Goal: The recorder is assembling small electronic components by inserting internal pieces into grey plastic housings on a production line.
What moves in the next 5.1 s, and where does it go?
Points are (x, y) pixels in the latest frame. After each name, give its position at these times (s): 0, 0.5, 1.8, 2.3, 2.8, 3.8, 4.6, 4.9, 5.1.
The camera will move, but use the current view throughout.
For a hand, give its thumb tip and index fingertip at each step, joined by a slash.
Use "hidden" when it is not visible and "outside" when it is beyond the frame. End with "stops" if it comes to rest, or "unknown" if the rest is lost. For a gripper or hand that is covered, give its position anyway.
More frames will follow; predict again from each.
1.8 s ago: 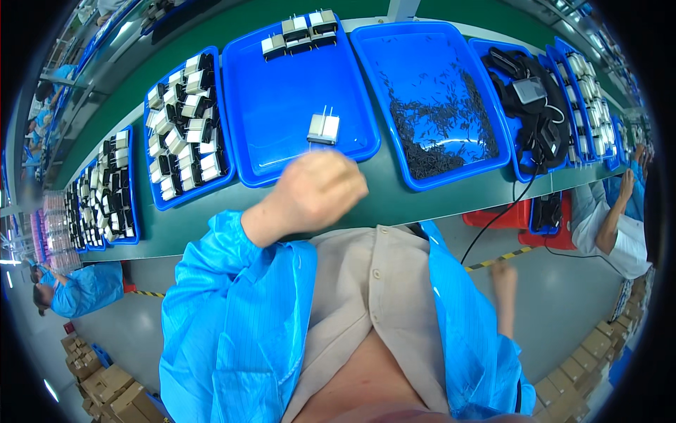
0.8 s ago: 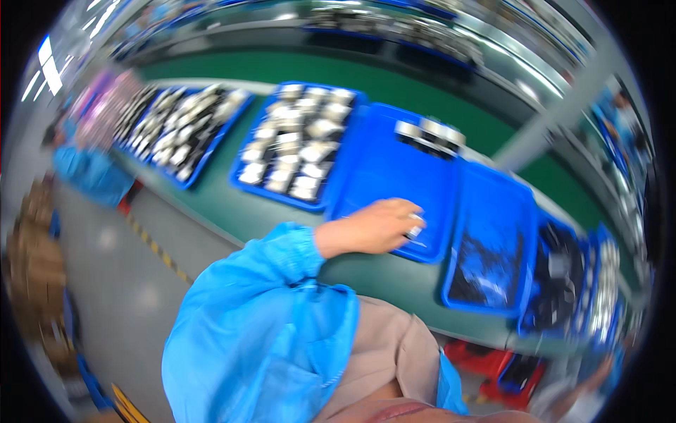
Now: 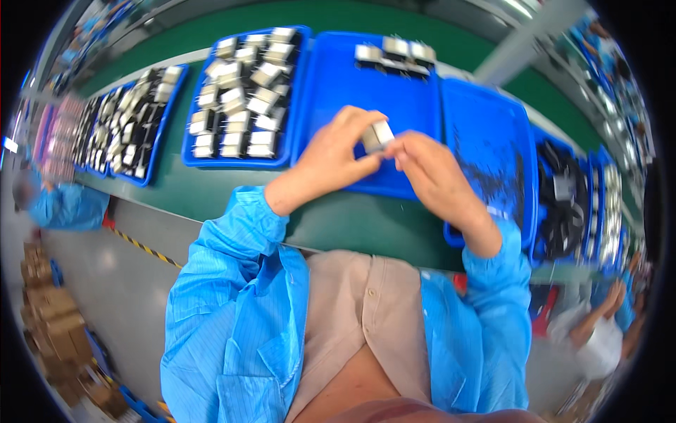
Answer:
grey charger housing with black end and yellow wires: (377, 136) (379, 147) (372, 145) (371, 146) (368, 146) (361, 146) stops
left hand: (378, 156)/(383, 118) (383, 172)/(389, 148) (372, 165)/(386, 154) (347, 146)/(374, 140) (369, 160)/(381, 147) (416, 201)/(421, 193) (405, 197)/(396, 189) (404, 202)/(400, 193) (403, 202)/(401, 193)
right hand: (400, 158)/(393, 157) (441, 162)/(425, 150) (424, 166)/(405, 150) (449, 165)/(433, 155) (448, 174)/(427, 154) (421, 194)/(417, 149) (417, 194)/(422, 189) (418, 199)/(423, 195) (419, 198)/(425, 195)

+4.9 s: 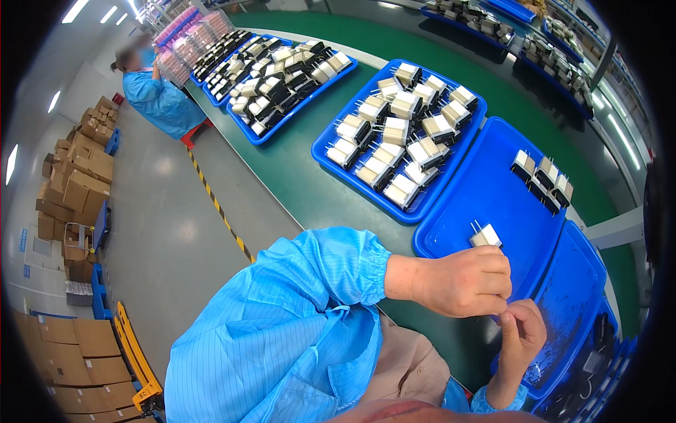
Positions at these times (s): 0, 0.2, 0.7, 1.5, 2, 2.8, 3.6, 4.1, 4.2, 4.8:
grey charger housing with black end and yellow wires: (486, 239) (486, 239) (486, 239) (495, 239) (485, 243) (500, 246) (495, 283) stops
left hand: (493, 313)/(496, 303) (493, 313)/(497, 305) (491, 313)/(497, 304) (481, 269)/(493, 258) (469, 255)/(491, 239) (494, 256)/(506, 231) (480, 286)/(500, 271) (487, 304)/(497, 281) (487, 303)/(497, 281) (478, 297)/(498, 278)
right hand: (499, 314)/(505, 313) (501, 313)/(507, 313) (499, 316)/(506, 314) (522, 307)/(527, 308) (519, 302)/(526, 303) (533, 309)/(532, 305) (512, 311)/(519, 309) (503, 315)/(512, 314) stops

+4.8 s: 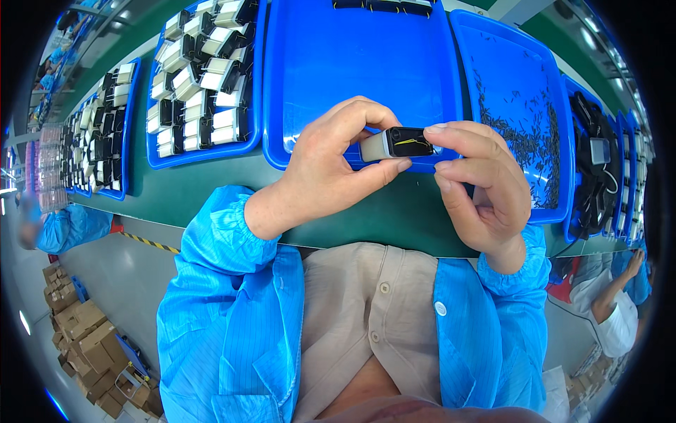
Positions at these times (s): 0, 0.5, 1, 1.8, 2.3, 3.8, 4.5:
grey charger housing with black end and yellow wires: (395, 144) (394, 142) (405, 153) (408, 163) (407, 160) (404, 130) (401, 142)
left hand: (391, 164)/(397, 127) (391, 162)/(394, 127) (401, 178)/(411, 134) (403, 183)/(417, 136) (406, 179)/(418, 131) (387, 149)/(405, 136) (390, 149)/(404, 130)
right hand: (439, 171)/(444, 165) (435, 172)/(440, 165) (443, 162)/(448, 154) (458, 137)/(447, 128) (453, 137)/(445, 129) (413, 164)/(419, 156) (422, 159)/(419, 152)

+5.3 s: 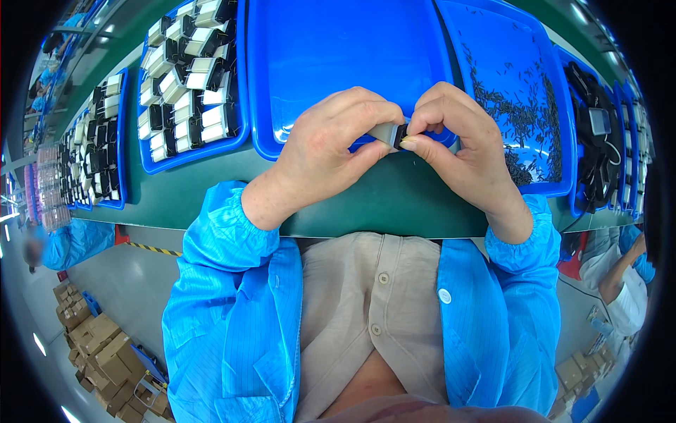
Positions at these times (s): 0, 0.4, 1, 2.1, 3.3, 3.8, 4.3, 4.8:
grey charger housing with black end and yellow wires: (392, 133) (397, 125) (383, 104) (160, 135) hidden (167, 126) stops
grey charger housing with black end and yellow wires: outside outside outside outside outside (353, 59) (357, 111) (371, 114)
left hand: (384, 142)/(398, 118) (384, 139)/(393, 112) (372, 122)/(379, 86) (168, 142)/(158, 108) outside (384, 94)/(355, 28) (370, 121)/(369, 88) (383, 135)/(379, 101)
right hand: (409, 140)/(419, 131) (415, 136)/(417, 110) (459, 117)/(462, 92) (494, 125)/(496, 119) (511, 100)/(508, 90) (517, 89)/(516, 85) (435, 115)/(434, 104) (432, 135)/(436, 128)

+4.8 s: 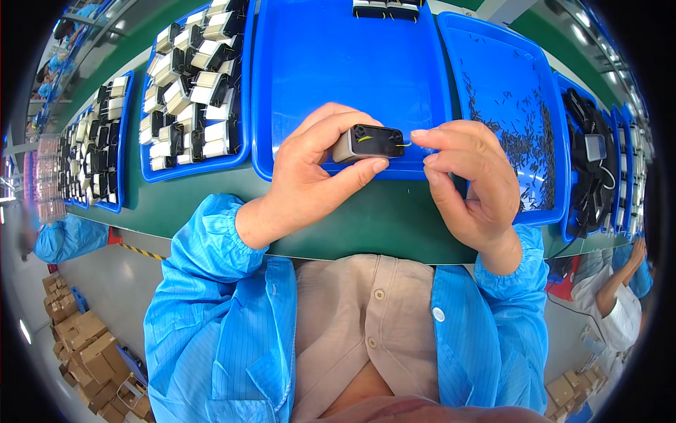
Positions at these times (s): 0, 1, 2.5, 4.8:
grey charger housing with black end and yellow wires: (369, 143) (367, 159) (370, 159) (386, 166)
left hand: (379, 163)/(377, 130) (379, 170)/(375, 138) (378, 169)/(378, 139) (372, 165)/(386, 145)
right hand: (426, 165)/(430, 159) (430, 150)/(422, 139) (426, 153)/(421, 140) (409, 168)/(416, 152)

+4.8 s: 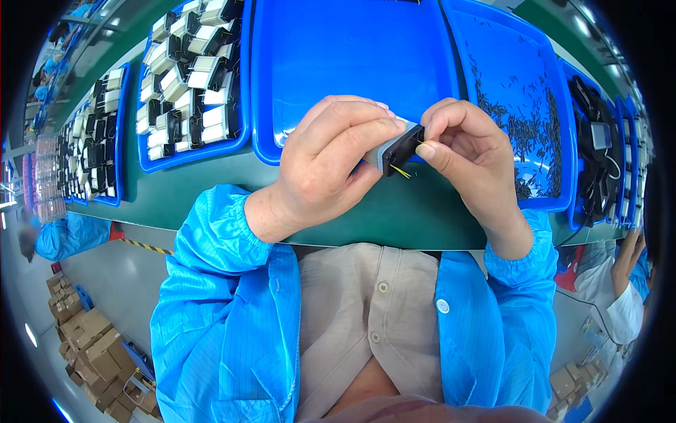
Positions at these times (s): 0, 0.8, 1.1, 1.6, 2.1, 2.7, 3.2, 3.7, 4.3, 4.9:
grey charger housing with black end and yellow wires: (395, 147) (376, 117) (369, 106) (388, 117) (384, 130) (389, 140) (387, 144) (397, 157) (394, 159) (382, 148)
left hand: (380, 146)/(396, 125) (388, 144)/(381, 98) (383, 133)/(375, 91) (402, 143)/(399, 104) (385, 150)/(385, 106) (389, 161)/(396, 113) (392, 164)/(400, 125) (396, 180)/(406, 131) (396, 182)/(407, 134) (396, 171)/(403, 130)
right hand: (419, 149)/(426, 133) (492, 121)/(495, 112) (495, 116)/(498, 115) (531, 107)/(528, 99) (435, 125)/(432, 117) (433, 142)/(434, 135) (436, 146)/(433, 138) (442, 131)/(429, 122) (436, 139)/(426, 129) (416, 152)/(412, 141)

